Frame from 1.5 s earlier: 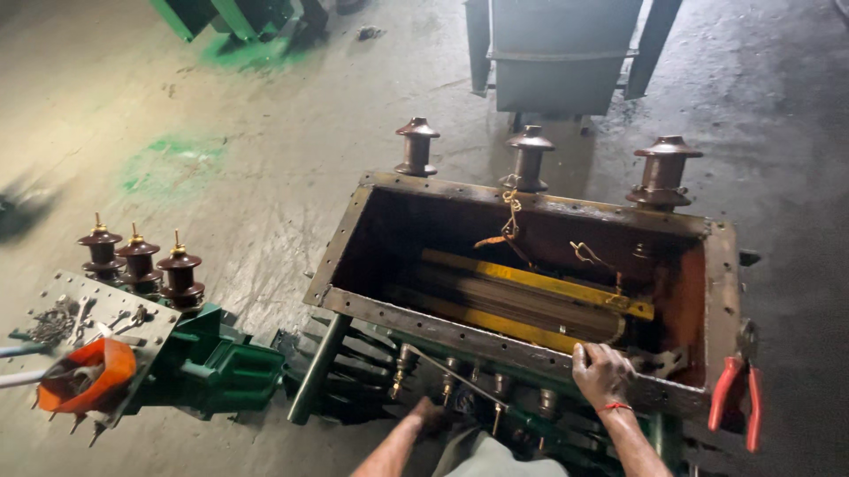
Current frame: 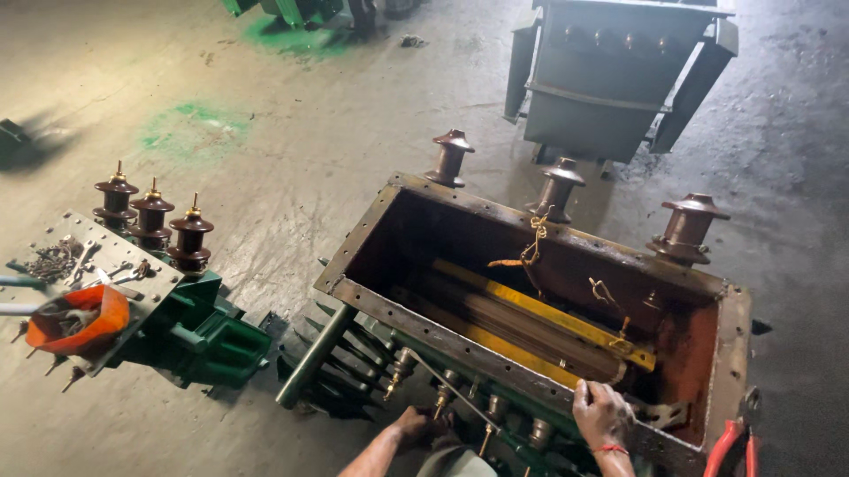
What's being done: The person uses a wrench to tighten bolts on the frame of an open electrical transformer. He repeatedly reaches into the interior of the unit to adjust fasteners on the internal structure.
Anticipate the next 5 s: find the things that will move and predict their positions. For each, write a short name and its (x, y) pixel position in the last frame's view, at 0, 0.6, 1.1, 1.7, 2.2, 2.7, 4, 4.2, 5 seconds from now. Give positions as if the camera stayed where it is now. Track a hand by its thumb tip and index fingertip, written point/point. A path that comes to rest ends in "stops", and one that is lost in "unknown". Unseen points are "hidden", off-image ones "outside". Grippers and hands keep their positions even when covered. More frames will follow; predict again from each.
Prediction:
left hand: (444, 426)/(447, 422) (434, 389)/(443, 413) (442, 386)/(454, 403) (447, 389)/(454, 404) (453, 405)/(447, 395) (453, 407)/(446, 402) (449, 403)/(449, 401) (449, 404)/(447, 400) (441, 417)/(448, 409)
right hand: (581, 382)/(586, 387) (579, 382)/(586, 386) (581, 381)/(586, 386) (582, 382)/(587, 386) (581, 378)/(585, 379) (578, 364)/(584, 365) (582, 368)/(587, 371) (584, 371)/(588, 374) (579, 347)/(585, 343)

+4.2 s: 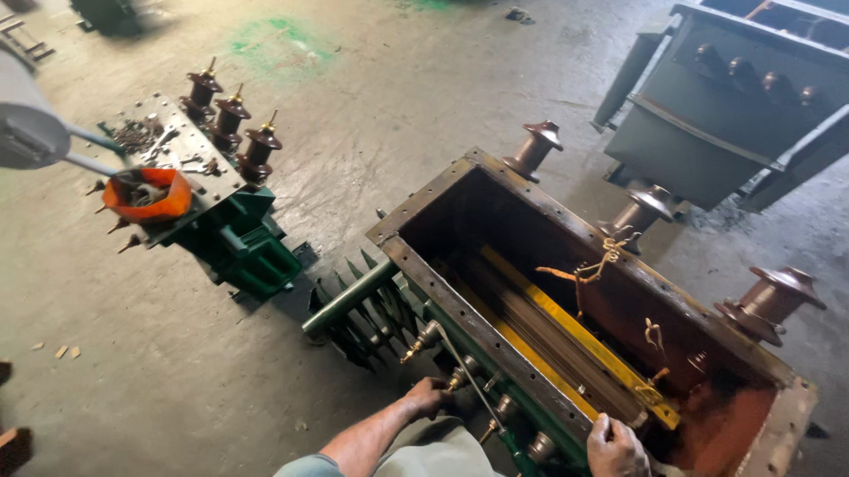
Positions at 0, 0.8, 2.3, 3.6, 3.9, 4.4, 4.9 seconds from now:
left hand: (454, 394)/(451, 389) (443, 404)/(450, 398) (467, 317)/(469, 319) (437, 255)/(436, 232) (429, 244)/(427, 236) (420, 251)/(417, 245) (435, 255)/(432, 250)
right hand: (603, 415)/(606, 420) (607, 391)/(613, 389) (490, 360)/(493, 350) (516, 309)/(514, 309) (487, 353)/(485, 357) (491, 349)/(490, 349) (484, 348)/(481, 347)

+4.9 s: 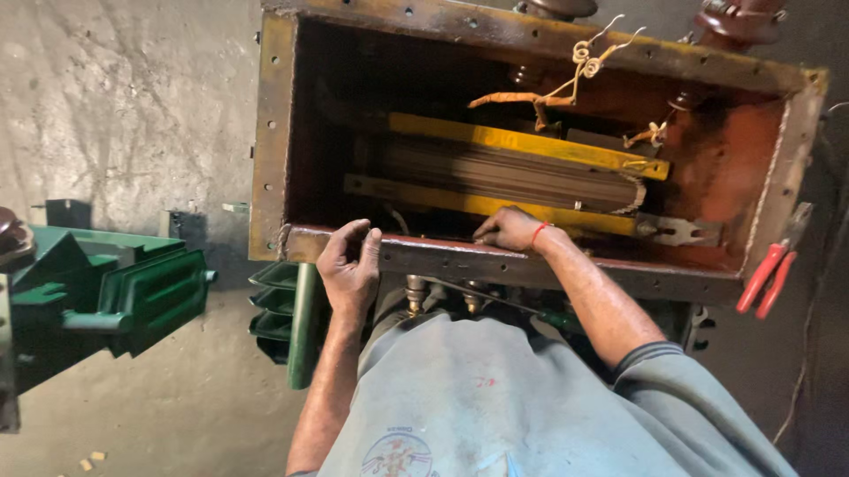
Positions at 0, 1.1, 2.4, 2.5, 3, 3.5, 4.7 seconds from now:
left hand: (376, 233)/(365, 223) (488, 257)/(494, 246) (484, 262)/(472, 260) stops

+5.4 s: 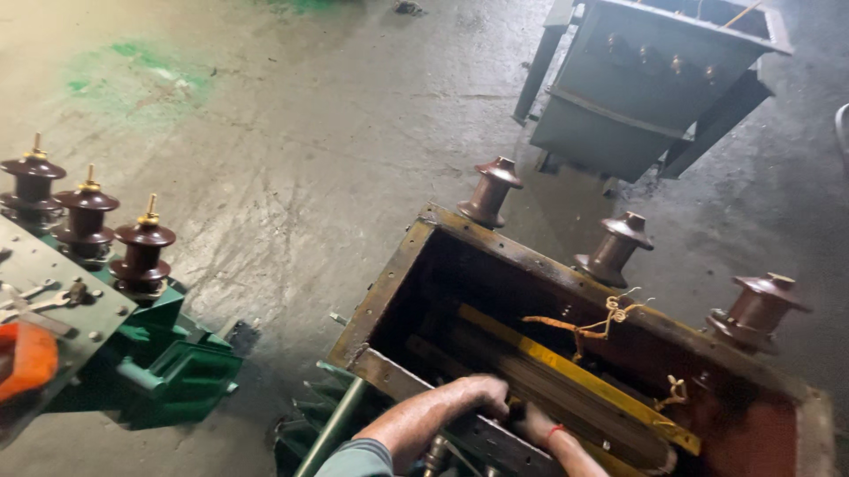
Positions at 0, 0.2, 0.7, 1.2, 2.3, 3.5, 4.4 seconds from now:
left hand: (505, 422)/(498, 412) (503, 419)/(492, 406) (509, 417)/(496, 409) (503, 412)/(497, 405) (512, 431)/(505, 427) (513, 430)/(510, 428) (505, 432)/(501, 431)
right hand: (506, 422)/(508, 417) (504, 425)/(507, 417) (505, 426)/(511, 415) (504, 422)/(507, 413) (524, 429)/(528, 415) (529, 432)/(532, 422) (523, 430)/(529, 425)

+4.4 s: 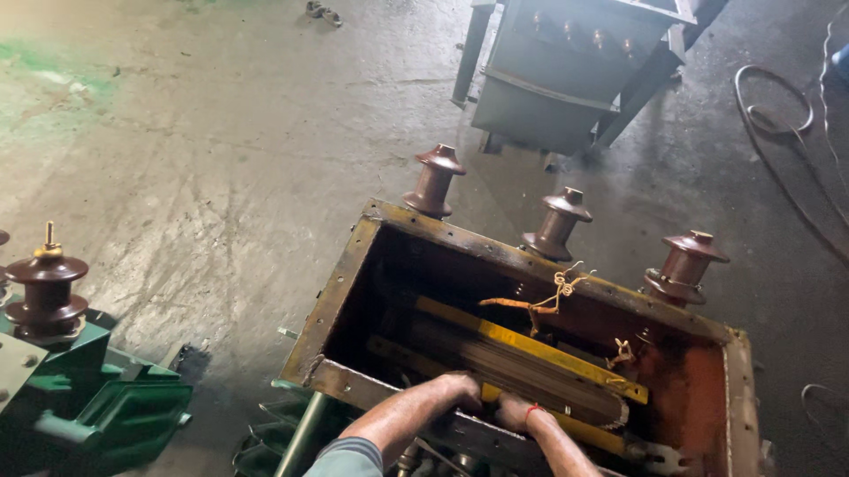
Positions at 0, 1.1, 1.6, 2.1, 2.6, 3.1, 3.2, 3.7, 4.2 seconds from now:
left hand: (481, 420)/(477, 419) (481, 418)/(475, 417) (481, 416)/(475, 415) (483, 419)/(477, 416) (485, 416)/(478, 414) (484, 417)/(476, 414) (487, 418)/(478, 414) (500, 408)/(489, 404) (457, 412)/(456, 410)
right hand: (497, 416)/(503, 409) (499, 420)/(504, 413) (497, 418)/(495, 411) (495, 417)/(500, 409) (494, 412)/(494, 410) (493, 404)/(492, 397) (493, 404)/(492, 396) (500, 391)/(502, 389) (605, 474)/(606, 468)

